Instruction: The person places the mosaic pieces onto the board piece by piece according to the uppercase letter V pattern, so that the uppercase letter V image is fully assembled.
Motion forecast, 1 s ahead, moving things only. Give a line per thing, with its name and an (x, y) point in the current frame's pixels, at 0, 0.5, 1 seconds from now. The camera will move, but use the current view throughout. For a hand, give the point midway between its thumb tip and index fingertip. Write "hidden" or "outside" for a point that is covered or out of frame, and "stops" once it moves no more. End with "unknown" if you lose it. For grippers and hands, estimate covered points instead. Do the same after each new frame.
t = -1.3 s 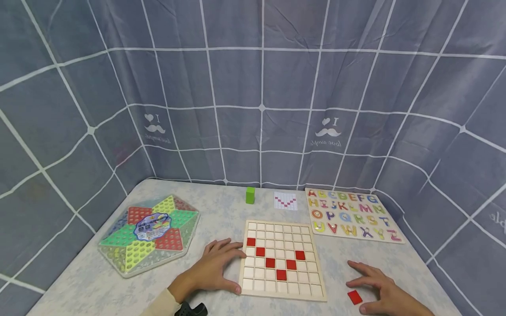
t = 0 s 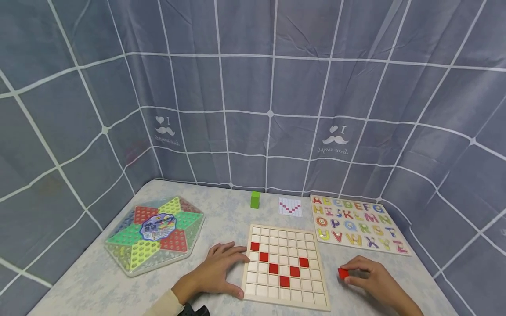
red square mosaic tile: (343, 274) (314, 251) (313, 253)
right hand: (340, 274) (310, 253) (309, 255)

